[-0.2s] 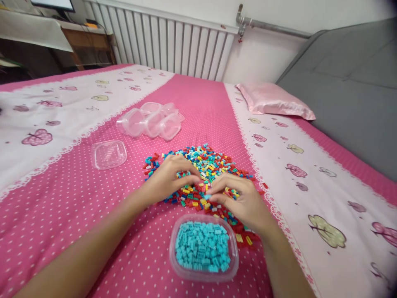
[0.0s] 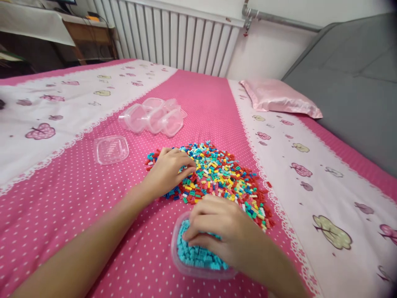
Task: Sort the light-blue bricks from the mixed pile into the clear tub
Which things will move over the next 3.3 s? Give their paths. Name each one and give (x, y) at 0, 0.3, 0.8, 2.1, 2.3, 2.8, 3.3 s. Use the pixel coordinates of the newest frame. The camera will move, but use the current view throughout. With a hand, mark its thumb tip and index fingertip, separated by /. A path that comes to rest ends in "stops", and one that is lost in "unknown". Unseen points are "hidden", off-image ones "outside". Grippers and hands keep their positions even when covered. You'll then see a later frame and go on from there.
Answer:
right hand: (188, 239)/(191, 242) (188, 231)/(189, 238) (183, 233)/(185, 240) (191, 207)/(195, 213) (196, 196)/(198, 200) (209, 179)/(207, 175) (209, 186)/(207, 184)

